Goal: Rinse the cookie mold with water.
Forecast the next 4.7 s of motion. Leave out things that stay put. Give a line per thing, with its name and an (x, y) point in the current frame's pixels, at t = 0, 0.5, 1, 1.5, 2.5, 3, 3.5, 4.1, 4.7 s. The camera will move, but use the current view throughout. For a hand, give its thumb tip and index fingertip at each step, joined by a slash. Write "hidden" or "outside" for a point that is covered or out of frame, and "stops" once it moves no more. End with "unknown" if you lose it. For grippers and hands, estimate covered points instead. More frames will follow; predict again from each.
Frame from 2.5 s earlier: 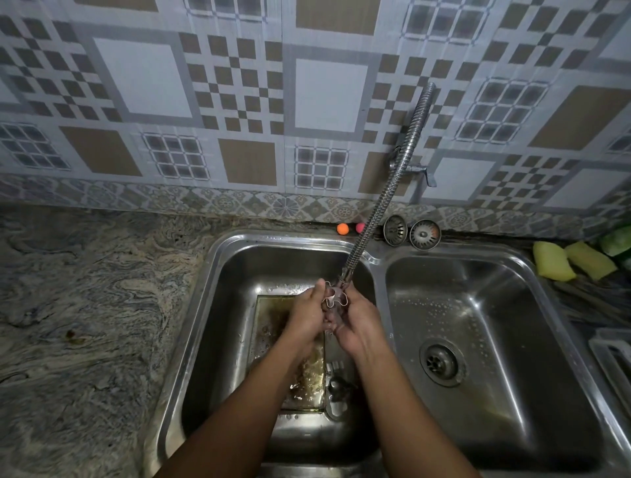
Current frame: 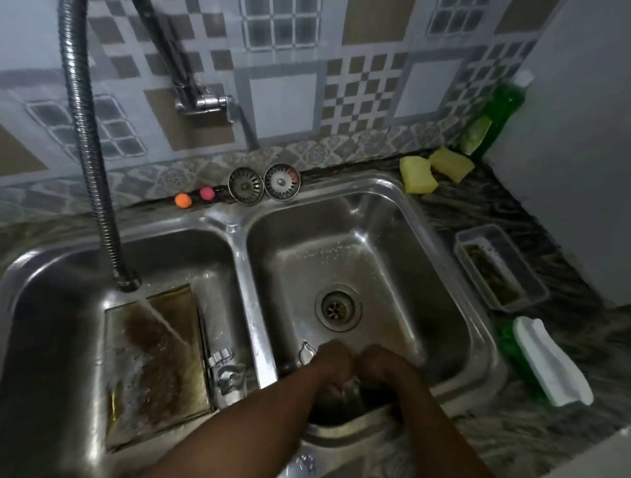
gingerbread-man metal cookie cutter: (347, 390) (338, 371) stops
small shaped metal cookie cutter: (221, 360) (221, 360) (216, 371) (161, 324) (156, 291) (155, 311) (161, 299) stops
left hand: (353, 360)/(345, 363) (255, 283)/(262, 283) (181, 341)/(186, 343) (144, 308)/(167, 309) (133, 300)/(138, 285) (148, 309)/(143, 316) (137, 292)/(149, 288) (142, 295)/(139, 287) (143, 294)/(153, 288)
right hand: (360, 371)/(363, 365) (290, 280)/(286, 295) (209, 358)/(217, 354) (153, 300)/(147, 331) (135, 305)/(130, 294) (141, 308)/(129, 293) (145, 303)/(134, 295) (144, 302)/(126, 303) (153, 295)/(140, 283)

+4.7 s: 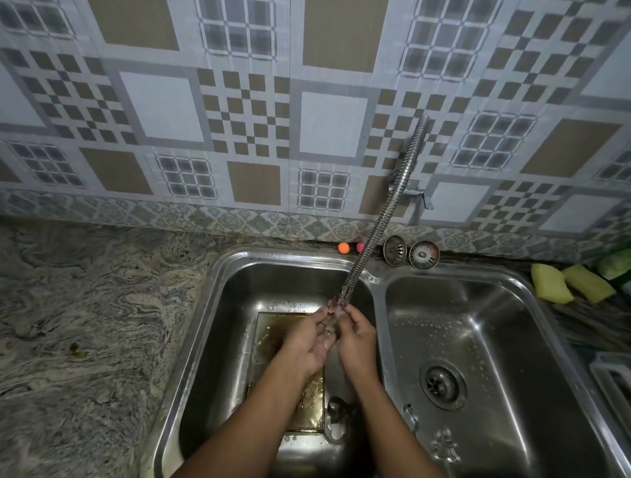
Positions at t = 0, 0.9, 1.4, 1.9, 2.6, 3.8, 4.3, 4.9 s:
small shaped metal cookie cutter: (328, 320) (323, 321) (440, 375) (487, 446) (479, 458) stops
scalloped metal cookie cutter: (337, 408) (337, 408) (337, 408) (337, 408) hidden (327, 312) stops
left hand: (332, 311)/(338, 308) (321, 309)/(324, 313) (447, 364)/(446, 371) (488, 439)/(493, 451) (451, 354)/(460, 354) (322, 316)/(333, 314) (327, 309)/(339, 315) (314, 312)/(339, 321)
right hand: (339, 314)/(332, 302) (330, 308)/(322, 305) (447, 364)/(433, 361) (503, 433)/(500, 440) (470, 356)/(464, 366) (329, 311)/(321, 308) (335, 310)/(322, 309) (323, 309)/(320, 307)

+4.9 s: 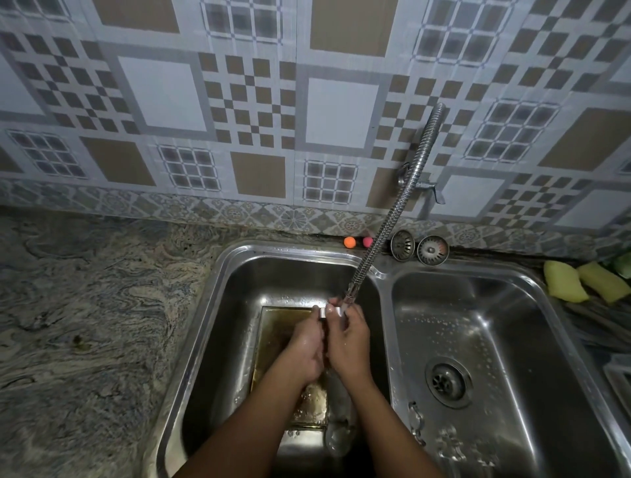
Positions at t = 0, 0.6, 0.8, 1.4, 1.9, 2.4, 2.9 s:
left hand: (319, 308)/(344, 318) (323, 306)/(341, 315) (324, 303)/(339, 319) (333, 302)/(345, 319) (318, 310)/(342, 325) (328, 308)/(332, 308) (348, 319)/(349, 324)
right hand: (328, 306)/(325, 303) (333, 293)/(325, 299) (342, 299)/(332, 305) (346, 305)/(338, 319) (342, 302)/(331, 300) (339, 305)/(335, 293) (358, 302)/(352, 313)

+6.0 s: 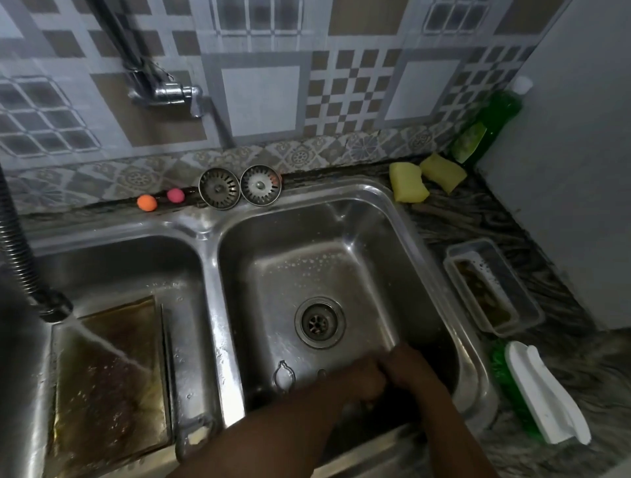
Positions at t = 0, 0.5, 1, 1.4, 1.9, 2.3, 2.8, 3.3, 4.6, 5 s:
rounded metal cookie cutter: (195, 437) (195, 437) (195, 438) (171, 376) (114, 331) (107, 320) (134, 322) (125, 329) (88, 322) (96, 321)
right hand: (374, 356)/(389, 364) (346, 313)/(351, 318) (167, 452)/(185, 422) (127, 411)/(151, 384) (84, 312)/(70, 320) (82, 325)/(81, 319) (121, 307)/(111, 305) (104, 312)/(89, 323) (67, 315)/(59, 325) (95, 312)/(73, 334)

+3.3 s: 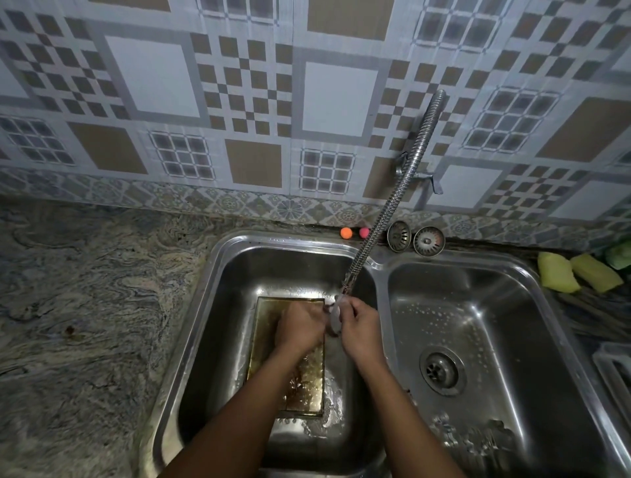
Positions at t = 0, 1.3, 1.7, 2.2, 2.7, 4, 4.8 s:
rounded metal cookie cutter: (333, 314) (323, 301) (329, 302) (326, 300) (332, 314) (469, 383) (463, 420)
left hand: (329, 309)/(324, 322) (315, 298)/(315, 304) (320, 304)/(324, 304) (324, 299)/(325, 324) (329, 299)/(327, 309) (456, 377)/(454, 371) (464, 360)/(460, 354)
right hand: (343, 298)/(333, 302) (332, 292)/(326, 297) (340, 296)/(331, 305) (332, 293)/(324, 294) (342, 288)/(338, 297) (488, 373)/(484, 376) (477, 352)/(471, 362)

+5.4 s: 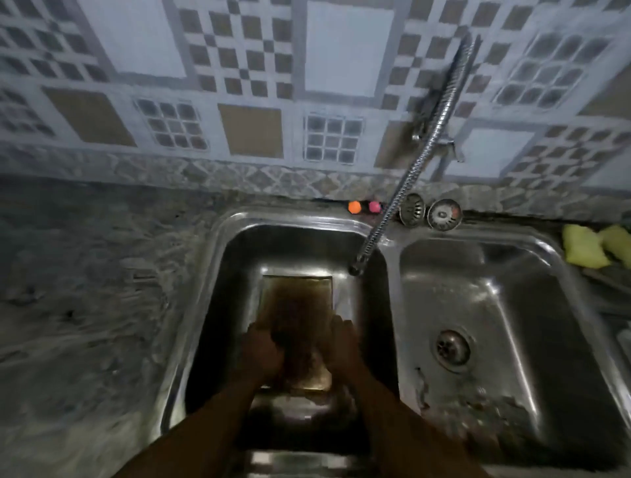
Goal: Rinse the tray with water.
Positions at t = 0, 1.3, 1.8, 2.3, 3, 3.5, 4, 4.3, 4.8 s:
stained rectangular metal tray: (295, 332) (308, 333) (313, 309) (299, 299) (332, 310) (324, 319) (319, 318) (301, 294) (321, 327)
left hand: (284, 342)/(273, 330) (290, 329)/(284, 298) (280, 283)/(277, 268) (271, 282)/(260, 265) (277, 278)/(289, 273) (305, 308)/(290, 280) (304, 300)/(283, 275) (300, 277)/(280, 266) (291, 308)/(289, 282)
right hand: (320, 343)/(323, 338) (326, 332)/(315, 315) (279, 297)/(272, 277) (328, 327)/(337, 338) (284, 324)/(279, 292) (329, 292)/(335, 282) (346, 303)/(342, 279) (295, 308)/(291, 283) (316, 294)/(339, 280)

